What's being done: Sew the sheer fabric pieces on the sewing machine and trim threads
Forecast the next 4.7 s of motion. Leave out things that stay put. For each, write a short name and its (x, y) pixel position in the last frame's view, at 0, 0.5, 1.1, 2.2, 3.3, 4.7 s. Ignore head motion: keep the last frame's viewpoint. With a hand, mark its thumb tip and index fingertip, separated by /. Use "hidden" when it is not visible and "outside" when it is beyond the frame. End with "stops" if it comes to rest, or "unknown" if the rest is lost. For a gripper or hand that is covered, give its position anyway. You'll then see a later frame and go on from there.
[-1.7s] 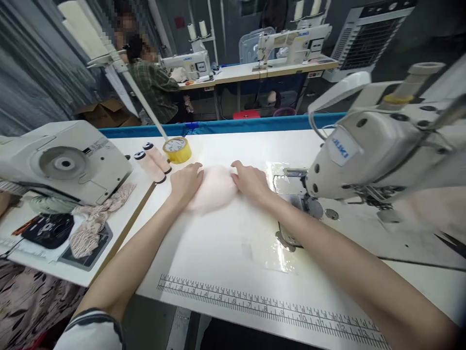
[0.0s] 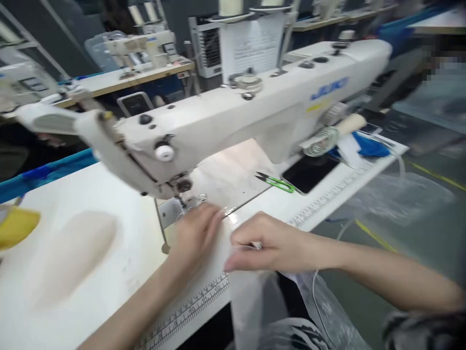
sheer pale pink fabric piece: (251, 292) (194, 324) (153, 315) (149, 299) (180, 246) (184, 255)
left hand: (216, 217)/(224, 218) (168, 291)/(170, 313) (155, 261)/(157, 293) (131, 263)/(138, 304) (170, 233)/(176, 231) (175, 244)/(181, 239)
right hand: (224, 273)/(260, 263) (181, 318)/(213, 282) (150, 275)/(162, 287) (155, 259)/(163, 249) (184, 227)/(180, 227) (202, 251)/(192, 260)

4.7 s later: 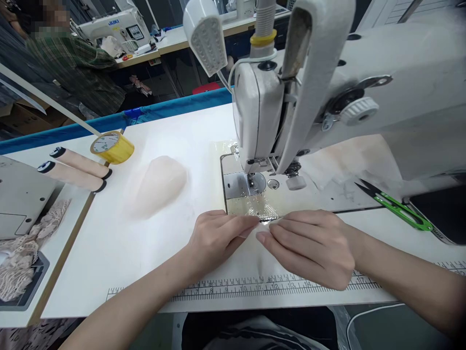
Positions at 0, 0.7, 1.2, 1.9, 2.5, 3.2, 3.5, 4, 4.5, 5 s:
sheer pale pink fabric piece: (255, 238) (257, 226) (261, 222) (262, 215) (263, 213) (262, 213) (261, 212) (263, 209) (259, 209) (258, 206)
left hand: (252, 224)/(259, 223) (247, 213)/(247, 199) (253, 219)/(259, 207) (251, 212)/(260, 200) (251, 210)/(260, 201) (253, 215)/(260, 204) (254, 217)/(260, 207) (253, 216)/(259, 205) (252, 211)/(258, 197) (252, 207)/(257, 193)
right hand: (271, 242)/(257, 246) (257, 199)/(256, 204) (260, 195)/(256, 192) (275, 186)/(269, 184) (278, 187)/(280, 188) (266, 199)/(258, 187) (266, 201)/(257, 188) (271, 188)/(271, 181) (271, 199)/(262, 190) (269, 195)/(261, 184)

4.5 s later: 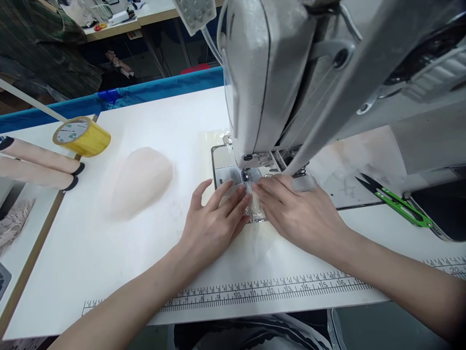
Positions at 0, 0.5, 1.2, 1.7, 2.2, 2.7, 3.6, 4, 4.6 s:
sheer pale pink fabric piece: (253, 208) (253, 205) (253, 204) (255, 205) (253, 209) (250, 192) (252, 209) (253, 202) (249, 199)
left hand: (246, 210)/(253, 195) (246, 206)/(252, 191) (246, 204)/(251, 188) (251, 225)/(249, 211) (221, 209)/(236, 219) (240, 198)/(228, 214) (245, 229)/(256, 214) (243, 217)/(256, 200) (241, 201)/(249, 189)
right hand: (267, 197)/(257, 186) (265, 193)/(256, 179) (264, 191)/(256, 177) (272, 212)/(264, 207) (272, 211)/(261, 206) (270, 187)/(256, 183) (272, 211)/(266, 221) (271, 199)/(260, 205) (264, 188)/(259, 192)

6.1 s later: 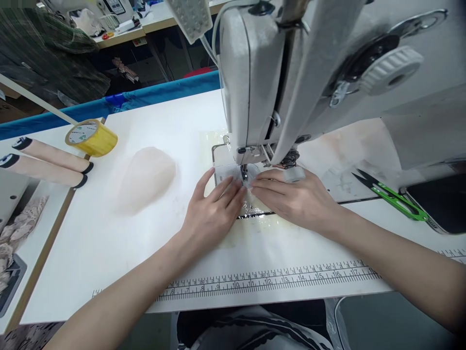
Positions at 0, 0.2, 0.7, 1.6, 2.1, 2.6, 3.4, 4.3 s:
left hand: (240, 200)/(250, 189) (241, 200)/(249, 190) (240, 196)/(251, 187) (242, 195)/(246, 177) (231, 192)/(242, 185) (229, 193)/(248, 186) (231, 197)/(248, 185) (238, 210)/(245, 207)
right hand: (262, 187)/(254, 191) (263, 186)/(253, 189) (267, 182)/(255, 189) (271, 179)/(257, 183) (261, 196)/(247, 196) (266, 189)/(256, 185) (262, 189)/(257, 184) (252, 232)/(255, 202)

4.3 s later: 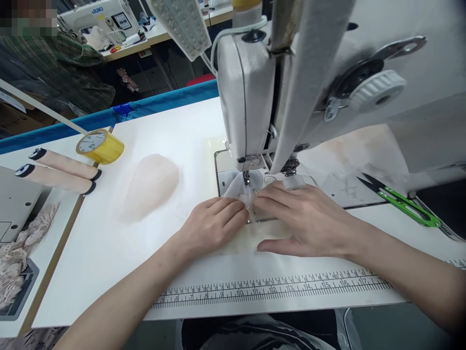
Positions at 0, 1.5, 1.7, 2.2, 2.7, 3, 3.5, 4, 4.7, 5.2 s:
sheer pale pink fabric piece: (246, 194) (249, 195) (247, 193) (247, 192) (246, 191) (246, 189) (245, 189) (246, 186) (239, 183) (242, 187)
left hand: (240, 216)/(248, 213) (242, 212)/(253, 197) (243, 209)/(252, 195) (241, 208)/(250, 195) (244, 213)/(251, 198) (246, 211)/(250, 194) (245, 212)/(251, 198) (241, 205)/(249, 193) (232, 188)/(239, 189) (242, 204)/(249, 197)
right hand: (254, 239)/(257, 208) (267, 204)/(260, 212) (266, 201)/(260, 208) (264, 200)/(257, 204) (262, 198)/(255, 202) (263, 195)/(254, 196) (261, 197)/(254, 198) (265, 188)/(257, 190) (265, 186)/(252, 188) (251, 202)/(254, 201)

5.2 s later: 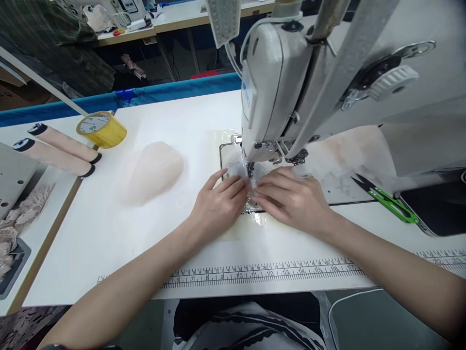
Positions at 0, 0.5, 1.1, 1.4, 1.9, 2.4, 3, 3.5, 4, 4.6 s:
sheer pale pink fabric piece: (248, 177) (251, 176) (249, 173) (248, 170) (247, 167) (252, 196) (247, 201) (247, 201) (251, 204) (251, 201)
left hand: (247, 193)/(253, 187) (247, 199)/(250, 188) (247, 194)/(250, 181) (248, 191)/(250, 174) (248, 190)/(249, 173) (240, 207)/(262, 194) (245, 200)/(244, 198) (241, 207)/(246, 192) (248, 205)/(248, 196) (249, 197)/(253, 196)
right hand: (256, 191)/(258, 191) (274, 185)/(260, 189) (277, 182)/(259, 182) (274, 180)/(256, 180) (280, 176)/(266, 173) (290, 168)/(282, 169) (253, 208)/(253, 211) (252, 211)/(250, 201) unknown

